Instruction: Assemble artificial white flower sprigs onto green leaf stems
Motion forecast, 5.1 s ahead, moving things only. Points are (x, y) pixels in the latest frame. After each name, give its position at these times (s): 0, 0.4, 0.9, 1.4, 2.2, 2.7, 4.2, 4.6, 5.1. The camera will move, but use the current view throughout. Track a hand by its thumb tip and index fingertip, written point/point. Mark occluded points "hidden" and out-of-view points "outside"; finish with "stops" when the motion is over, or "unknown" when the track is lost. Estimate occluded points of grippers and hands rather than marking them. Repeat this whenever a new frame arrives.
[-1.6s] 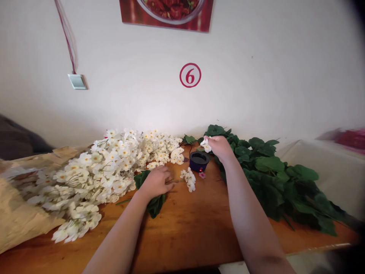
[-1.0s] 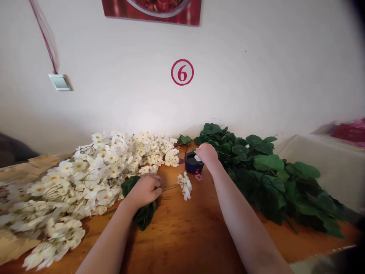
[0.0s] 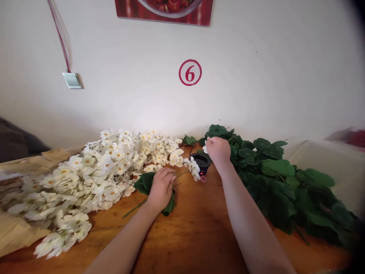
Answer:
white flower sprig: (206, 147) (206, 144) (193, 178) (195, 177) (192, 179) (187, 172) (182, 176) (182, 174) (185, 173)
left hand: (174, 178)/(177, 179) (176, 185)/(174, 192) (179, 189)/(176, 197) (179, 187)/(176, 196) (179, 190)/(175, 199) (178, 187)/(175, 195) (175, 188)/(176, 193) (175, 186)/(174, 193) (161, 171)/(163, 171)
right hand: (209, 140)/(209, 150) (209, 135)/(215, 148) (191, 169)/(196, 176) (192, 170)/(199, 178) (189, 172)/(193, 179) (187, 177)/(192, 178) (182, 188)/(184, 189) (185, 184)/(185, 185) (185, 180)/(187, 181)

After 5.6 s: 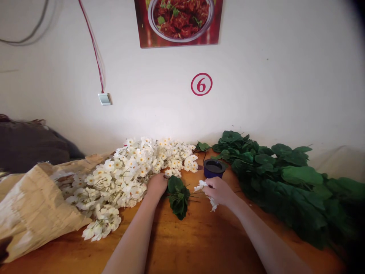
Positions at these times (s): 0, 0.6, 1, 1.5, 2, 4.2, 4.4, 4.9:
green leaf stem with white blossoms: (178, 196) (178, 196) (178, 197) (178, 197) (171, 186) stops
white flower sprig: hidden hidden hidden hidden (175, 160) (207, 193) (207, 190) (199, 187)
left hand: (167, 180)/(167, 180) (170, 182)/(175, 180) (170, 182)/(176, 173) (170, 180)/(172, 170) (167, 171)/(168, 161) (205, 192)/(205, 179) (200, 187)/(203, 174) (194, 183)/(200, 174)
right hand: (206, 188)/(213, 193) (206, 187)/(212, 193) (205, 186)/(211, 193) (204, 187)/(209, 194) (211, 177)/(213, 184) (201, 183)/(200, 183) (202, 181)/(203, 178) (201, 182)/(197, 178)

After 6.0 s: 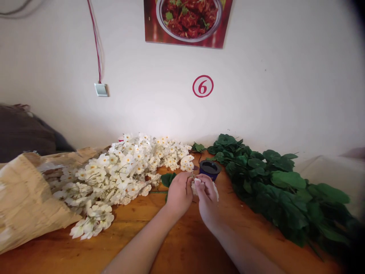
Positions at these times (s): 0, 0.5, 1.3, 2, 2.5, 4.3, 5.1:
white flower sprig: (195, 186) (197, 187) (184, 185) (184, 175) (185, 180) (187, 179) (184, 181)
left hand: (190, 179)/(195, 178) (194, 179)/(195, 186) unknown
right hand: (199, 181)/(196, 181) (200, 184)/(197, 184) (186, 175)/(183, 175) (184, 175)/(182, 182) unknown

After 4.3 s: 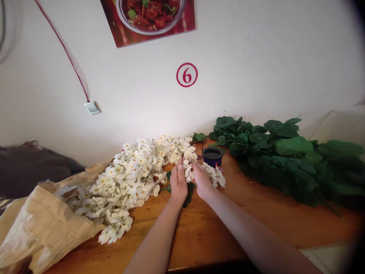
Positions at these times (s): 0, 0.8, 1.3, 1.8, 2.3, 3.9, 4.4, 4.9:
white flower sprig: (188, 172) (186, 174) (184, 177) (186, 180) (186, 173) (182, 172) stops
left hand: (181, 168)/(181, 158) (178, 165)/(183, 158) (178, 165)/(184, 158) (179, 165)/(185, 159) (175, 167)/(179, 156) (178, 163)/(182, 158) (178, 164)/(185, 158) (175, 163)/(187, 155)

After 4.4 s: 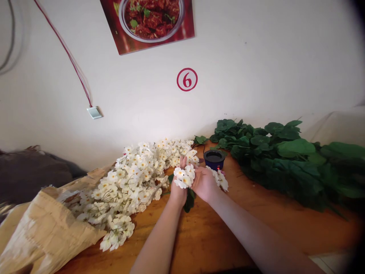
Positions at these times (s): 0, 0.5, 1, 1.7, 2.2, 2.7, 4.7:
white flower sprig: (184, 177) (183, 175) (186, 176) (197, 179) (195, 179) (194, 175) (193, 180)
left hand: (180, 168)/(188, 161) (177, 166)/(189, 158) (177, 168)/(186, 162) (198, 175)/(195, 164) (195, 174)/(196, 165) (195, 174)/(197, 165) (196, 176)/(200, 169)
right hand: (194, 171)/(190, 164) (195, 168)/(189, 162) (195, 164)/(190, 163) (198, 163)/(191, 162) (193, 164)/(186, 164) (195, 172)/(191, 171) (197, 167)/(187, 172)

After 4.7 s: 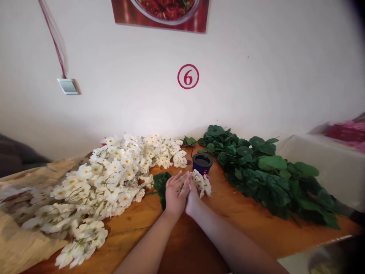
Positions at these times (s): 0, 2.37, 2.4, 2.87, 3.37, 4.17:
green leaf stem with white blossoms: (163, 188) (163, 188) (163, 188) (163, 188) (163, 188) (166, 195)
white flower sprig: (184, 185) (183, 184) (183, 185) (180, 182) (189, 168) (202, 149)
left hand: (187, 181)/(192, 174) (182, 174)/(188, 179) (183, 174)/(188, 180) (185, 174)/(192, 178) (176, 175)/(183, 168) (177, 183)/(176, 186)
right hand: (189, 172)/(178, 176) (184, 180)/(175, 179) (183, 180)/(175, 179) (184, 177)/(176, 182) unknown

